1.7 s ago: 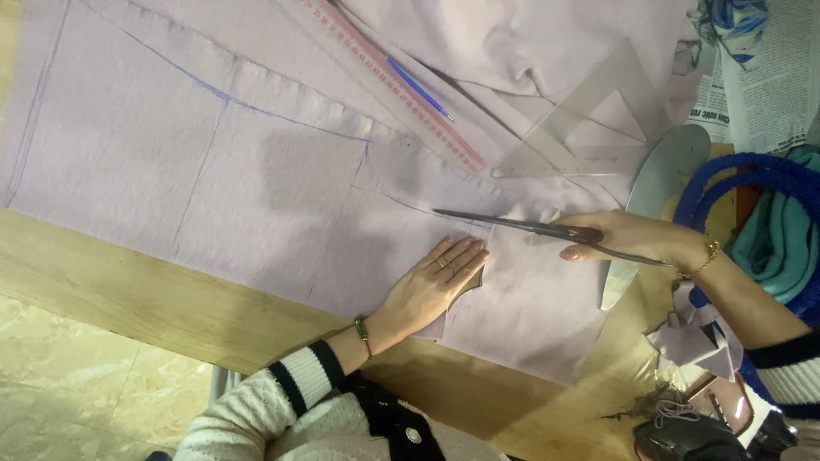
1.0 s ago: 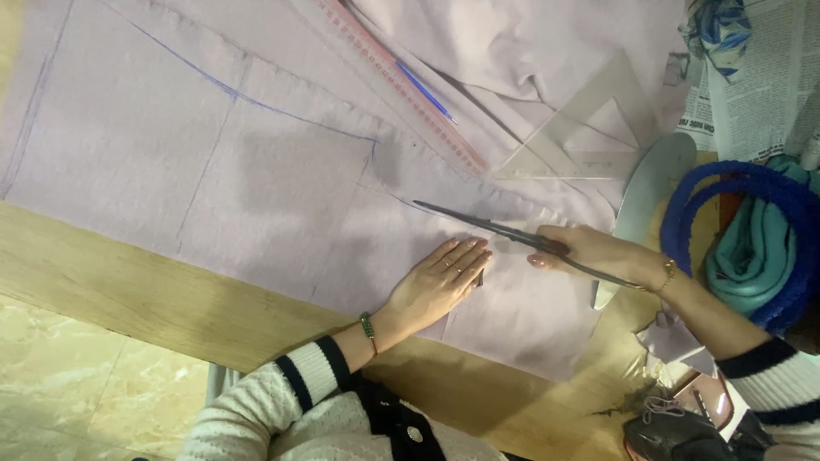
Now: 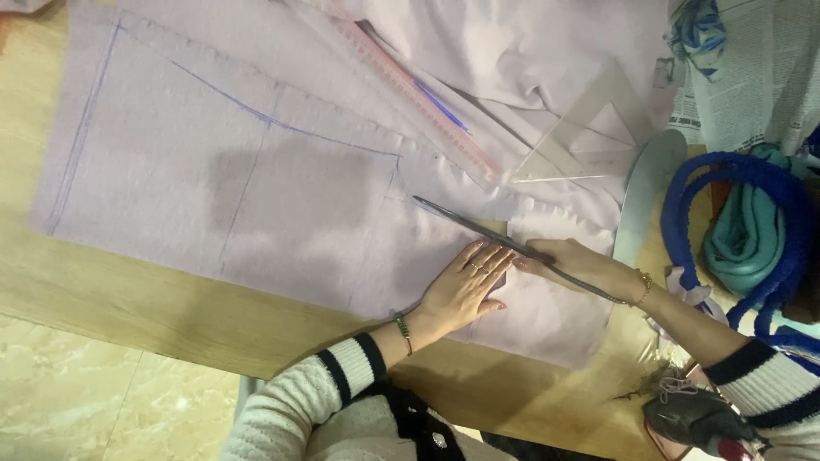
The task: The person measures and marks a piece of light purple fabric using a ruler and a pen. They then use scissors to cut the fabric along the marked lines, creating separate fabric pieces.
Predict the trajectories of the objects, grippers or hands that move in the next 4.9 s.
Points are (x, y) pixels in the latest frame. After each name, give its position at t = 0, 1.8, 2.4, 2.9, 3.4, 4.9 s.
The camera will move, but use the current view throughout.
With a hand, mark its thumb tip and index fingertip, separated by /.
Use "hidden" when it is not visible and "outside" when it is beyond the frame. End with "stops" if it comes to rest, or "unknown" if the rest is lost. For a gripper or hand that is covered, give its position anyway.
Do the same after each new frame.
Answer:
large metal tailor's scissors: (512, 246) (435, 272) (407, 262) (411, 266) (440, 261) (470, 163)
left hand: (504, 307)/(511, 259) (449, 322)/(478, 299) (450, 316)/(480, 297) (426, 278)/(466, 269) (409, 303)/(431, 268) (415, 238)/(405, 179)
right hand: (511, 264)/(533, 274) (410, 262)/(419, 289) (396, 267)/(392, 309) (402, 277)/(388, 303) (444, 267)/(430, 303) (477, 175)/(467, 180)

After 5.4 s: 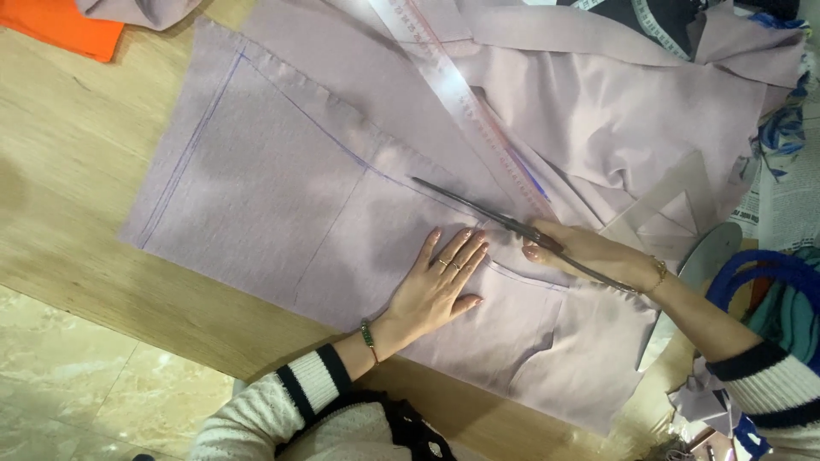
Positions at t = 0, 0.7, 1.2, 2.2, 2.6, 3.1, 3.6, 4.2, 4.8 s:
large metal tailor's scissors: (523, 230) (491, 215) (457, 204) (391, 177) (375, 161) (342, 131) (338, 121) (486, 292) (446, 379)
light purple fabric panel with blue markings: (336, 238) (336, 238) (336, 238) (336, 238) (336, 238) (336, 238) (336, 238) (345, 244) (326, 273)
left hand: (478, 300)/(486, 246) (476, 300)/(485, 244) (475, 299)/(484, 246) (471, 307)/(483, 257) (462, 308)/(482, 267) (455, 296)/(475, 262) (461, 299)/(480, 265) (407, 307)/(416, 254) (384, 379)/(391, 325)
right hand: (517, 252)/(530, 255) (483, 233)/(497, 235) (449, 224)/(465, 227) (362, 187)/(389, 202) (345, 167)/(375, 183) (327, 144)/(346, 154) (315, 120)/(350, 149) (466, 316)/(486, 324) (433, 399)/(438, 395)

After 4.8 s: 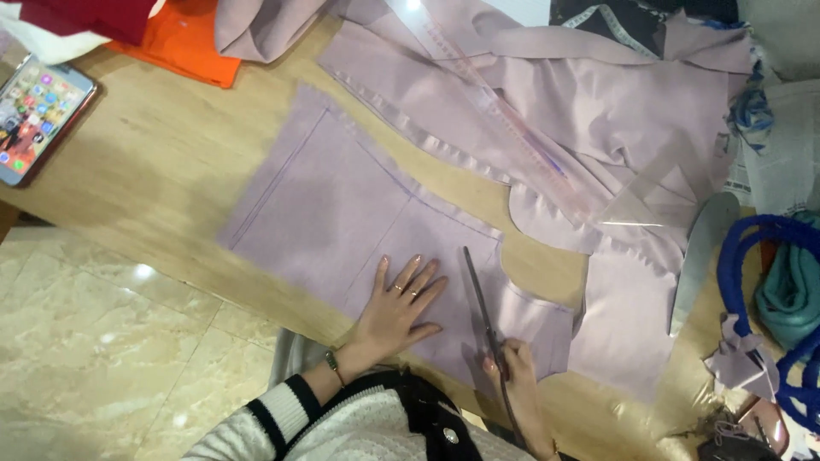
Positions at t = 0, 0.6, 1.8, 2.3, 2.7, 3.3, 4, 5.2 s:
large metal tailor's scissors: (493, 341) (557, 288) (531, 248) (526, 247) (517, 247) (500, 243) (482, 239) (448, 221)
left hand: (443, 328)/(447, 278) (509, 268)/(488, 243) (492, 258)/(497, 256) (490, 259)/(495, 258) (491, 262)/(493, 262) (487, 265)/(487, 264) (478, 271)/(477, 272) (464, 285)/(466, 285)
right hand: (485, 357)/(488, 359) (550, 319)/(549, 299) (533, 264)/(508, 248) (527, 256)/(515, 258) (509, 259)/(510, 258) (501, 253)/(512, 266) (474, 242)/(488, 265) (439, 233)/(451, 243)

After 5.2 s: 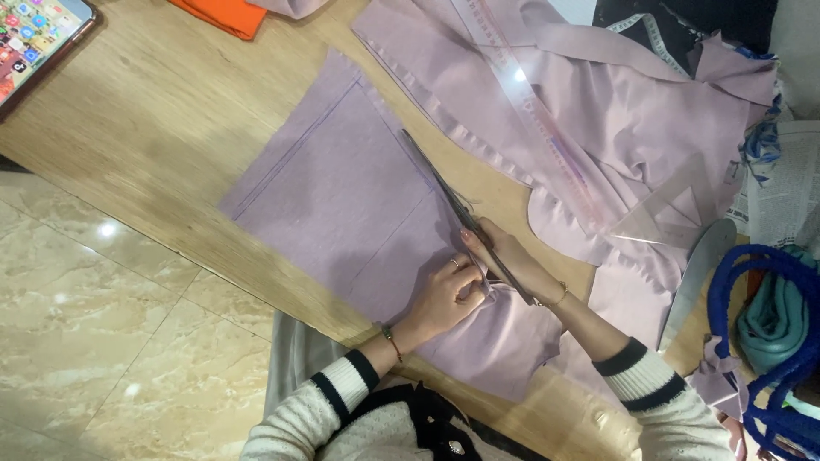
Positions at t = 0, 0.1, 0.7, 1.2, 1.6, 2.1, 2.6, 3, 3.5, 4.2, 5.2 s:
large metal tailor's scissors: (466, 218) (466, 218) (449, 198) (447, 195) (437, 185) (431, 182) (510, 197) (534, 284) (473, 299) (362, 95) (439, 339)
light purple fabric panel with blue markings: (391, 241) (390, 241) (386, 247) (382, 247) (380, 247) (380, 250) (386, 236) (396, 235) (374, 248) (373, 243) (290, 119)
left hand: (476, 286)/(478, 286) (476, 286)/(478, 286) (473, 287)/(476, 290) (471, 288)/(473, 291) (472, 288)/(472, 291) (472, 289)/(473, 291) (494, 298)/(503, 272) (419, 265)/(415, 237) (417, 361)/(410, 352) (416, 337)/(411, 337) (314, 154)/(336, 110)
right hand: (457, 229)/(465, 241) (460, 227)/(468, 242) (442, 209)/(454, 226) (441, 203)/(453, 224) (429, 194)/(443, 218) (423, 190)/(437, 213) (496, 214)/(506, 224) (520, 302)/(535, 297) (477, 340)/(483, 340) (387, 124)/(385, 112) (418, 349)/(421, 354)

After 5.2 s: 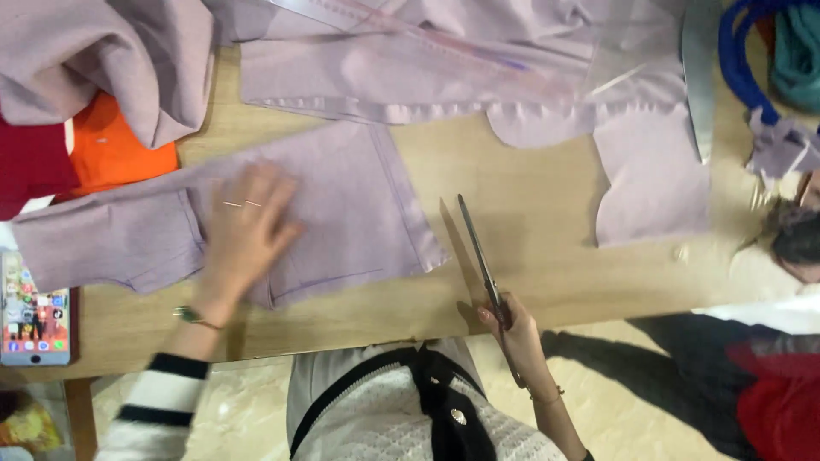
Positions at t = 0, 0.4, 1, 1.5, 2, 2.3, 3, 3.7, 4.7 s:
large metal tailor's scissors: (491, 289) (488, 322) (463, 347) (452, 331) (451, 327) (440, 294) (453, 325) (448, 300) (438, 252)
light purple fabric panel with blue markings: (256, 211) (272, 217) (275, 220) (270, 221) (266, 220) (266, 217) (289, 233) stops
left hand: (294, 222)/(284, 177) (356, 263)/(347, 205) (408, 278)/(412, 274) (425, 277)/(417, 270) (418, 278)/(420, 273) (418, 281)/(419, 276) (432, 305)/(435, 301) (434, 314)/(435, 314) (434, 318)/(430, 317)
right hand: (478, 309)/(485, 310) (476, 343)/(479, 346) (474, 377)/(443, 359) (454, 353)/(440, 328) (450, 336)/(440, 335) (430, 301)/(429, 287) (447, 336)/(442, 349) (441, 300)/(433, 309) (434, 259)/(426, 278)

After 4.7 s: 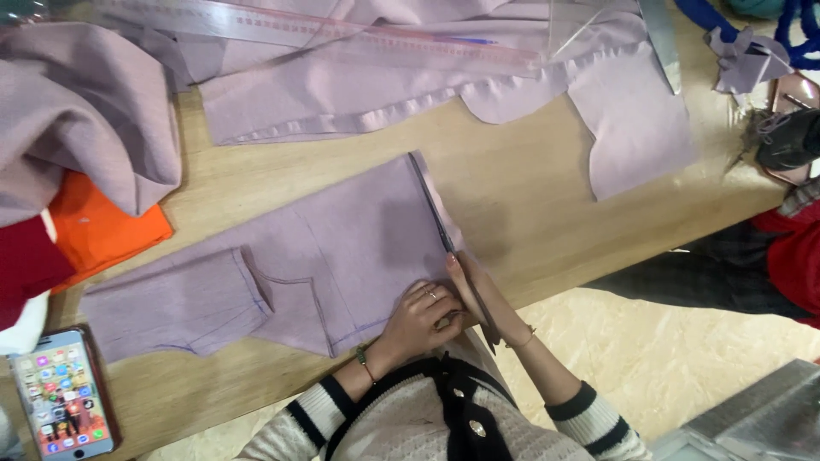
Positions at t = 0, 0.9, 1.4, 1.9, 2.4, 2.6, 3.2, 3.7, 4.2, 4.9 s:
large metal tailor's scissors: (450, 246) (445, 235) (581, 215) (689, 149) (668, 107) (696, 111) (595, 174) (580, 247) (557, 255) (545, 263)
narrow light purple fabric strip: (448, 220) (448, 220) (577, 201) (592, 213) stops
left hand: (462, 311)/(458, 311) (459, 310)/(459, 309) (462, 312)/(462, 297) (439, 324)/(436, 298) (452, 268)/(425, 228) (419, 277)/(442, 260) (466, 282)/(458, 280) (344, 283)/(320, 255) (459, 288)/(451, 275) (464, 278)/(460, 267)
right hand: (449, 254)/(443, 274) (446, 243)/(436, 253) (580, 219)/(573, 212) (678, 142)/(673, 150) (655, 110)/(660, 116) (678, 107)/(690, 116) (618, 169)/(601, 167) (601, 253)/(566, 259) (580, 255)/(550, 270) (561, 273)/(533, 277)

